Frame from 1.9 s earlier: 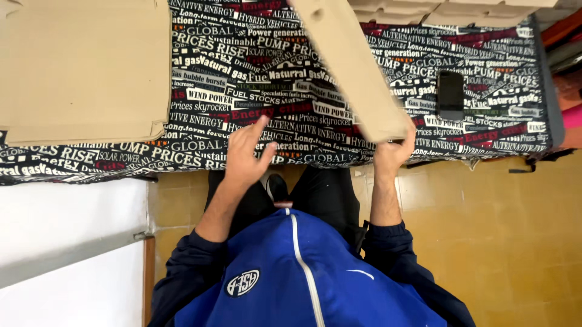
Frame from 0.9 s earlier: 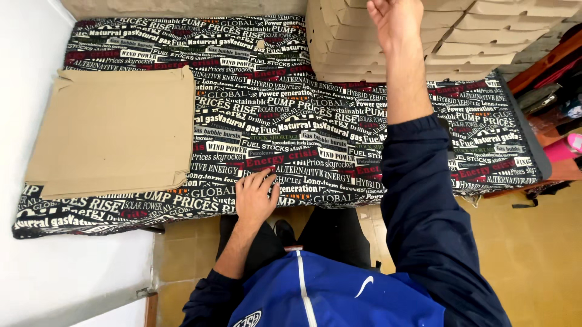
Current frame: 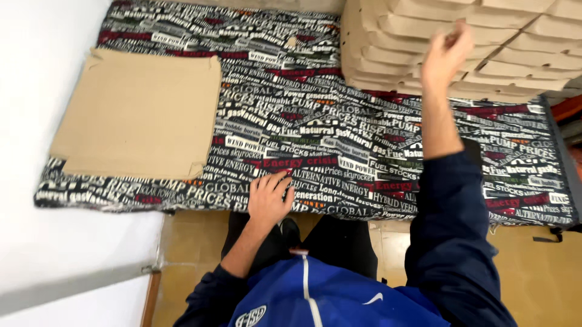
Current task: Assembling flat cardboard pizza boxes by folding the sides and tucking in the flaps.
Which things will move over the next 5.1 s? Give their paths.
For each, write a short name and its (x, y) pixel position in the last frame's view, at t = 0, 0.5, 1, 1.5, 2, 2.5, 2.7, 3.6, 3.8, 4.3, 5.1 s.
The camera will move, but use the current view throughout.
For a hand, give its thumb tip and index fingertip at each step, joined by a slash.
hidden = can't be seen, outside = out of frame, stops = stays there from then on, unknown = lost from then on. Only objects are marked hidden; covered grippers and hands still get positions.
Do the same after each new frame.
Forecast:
brown cardboard pizza box blank: (141, 114) (141, 114) (151, 139) (154, 143) (156, 139) (165, 129) (199, 129) (312, 155) (311, 170) (345, 159) (350, 142)
left hand: (292, 188)/(290, 180) (265, 180)/(266, 174) (192, 174)/(177, 161) (198, 178)/(184, 160) (185, 168)/(186, 164) (215, 158)/(214, 156) (262, 167)/(262, 163) (312, 224)/(314, 221) (299, 251)/(304, 246) (293, 205)/(295, 202) (295, 186)/(298, 183)
right hand: (437, 33)/(454, 24) (333, 186)/(339, 172) (357, 204)/(357, 192) (358, 205)/(358, 193) (359, 204)/(358, 193) (357, 205)/(358, 193) (356, 204)/(358, 192) (382, 216)/(389, 199) (351, 223)/(348, 208) (352, 219)/(357, 213) (340, 196)/(345, 180)

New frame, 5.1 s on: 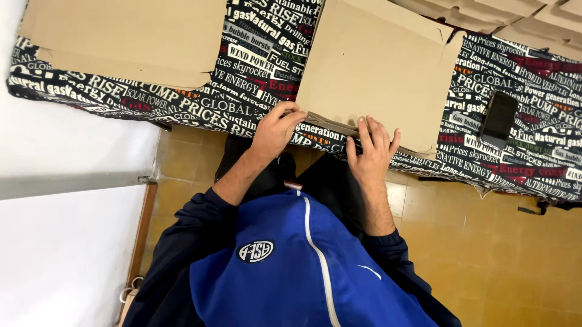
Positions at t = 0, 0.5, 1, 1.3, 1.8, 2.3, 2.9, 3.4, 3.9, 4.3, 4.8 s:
brown cardboard pizza box blank: (377, 73) (385, 76) (385, 78) (386, 79) (372, 94) (358, 82) (375, 86) (374, 88) (380, 89) (390, 93) (380, 104)
left hand: (302, 116)/(306, 114) (309, 120)/(318, 118) (310, 123)/(308, 111) (327, 145)/(328, 131) (307, 125)/(311, 120) (291, 133)/(299, 120) (295, 136)/(294, 131) (297, 135)/(297, 131) (311, 134)/(316, 129) (318, 154)/(325, 142) (331, 150)/(334, 144)
right hand: (349, 136)/(359, 119) (348, 138)/(359, 119) (361, 144)/(374, 128) (374, 147)/(390, 141) (347, 186)/(368, 150) (362, 147)/(368, 139) (360, 146)/(376, 132) (357, 152)/(377, 131) (356, 154)/(376, 134) (374, 152)/(391, 150) (370, 179)/(391, 152)

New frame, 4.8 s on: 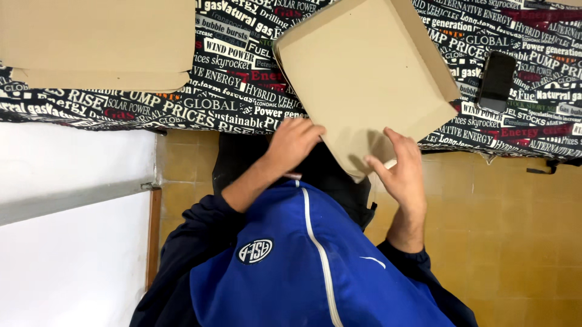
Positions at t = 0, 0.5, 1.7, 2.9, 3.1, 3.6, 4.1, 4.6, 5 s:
brown cardboard pizza box blank: (366, 82) (349, 68) (372, 71) (374, 73) (375, 73) (373, 74) (373, 73) (376, 74) (378, 70)
left hand: (321, 136)/(324, 129) (292, 129)/(299, 117) (296, 136)/(290, 119) (302, 137)/(297, 116) (304, 137)/(305, 122) (298, 130)/(293, 123) (299, 123)/(296, 121) (307, 132)/(312, 119) (298, 124)/(300, 119)
right hand: (363, 161)/(383, 130) (353, 139)/(356, 130) (341, 131)/(356, 112) (342, 134)/(357, 110) (342, 134)/(357, 110) (341, 135)/(358, 110) (341, 136)/(360, 110) (342, 134)/(360, 109) (344, 131)/(359, 107)

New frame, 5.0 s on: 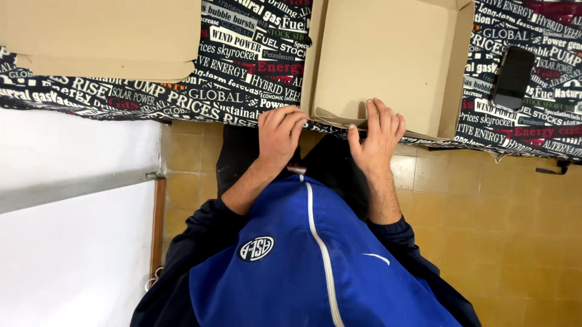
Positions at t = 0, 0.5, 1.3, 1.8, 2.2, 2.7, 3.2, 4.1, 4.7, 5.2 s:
brown cardboard pizza box blank: (389, 64) (390, 65) (393, 60) (436, 55) (434, 74) (404, 75) (403, 56) (400, 60) outside outside
left hand: (304, 118)/(306, 113) (311, 120)/(313, 114) (315, 122)/(313, 103) (333, 142)/(321, 108) (340, 134)/(327, 102) (331, 135)/(323, 110) (331, 106)/(327, 87) (340, 131)/(334, 114) (301, 83)/(296, 68) (302, 82)/(300, 74)
right hand: (351, 126)/(368, 102) (350, 125)/(361, 106) (358, 100)/(357, 96) (503, 134)/(522, 109) (494, 162)/(500, 148) (467, 162)/(466, 151) (450, 132)/(449, 136) (423, 137)/(443, 129) outside outside

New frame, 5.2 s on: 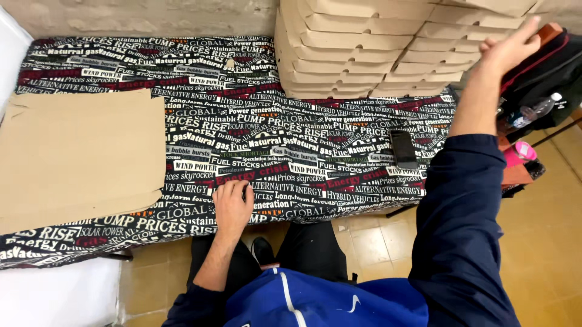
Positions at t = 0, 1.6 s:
right hand: (540, 19)/(531, 27) outside

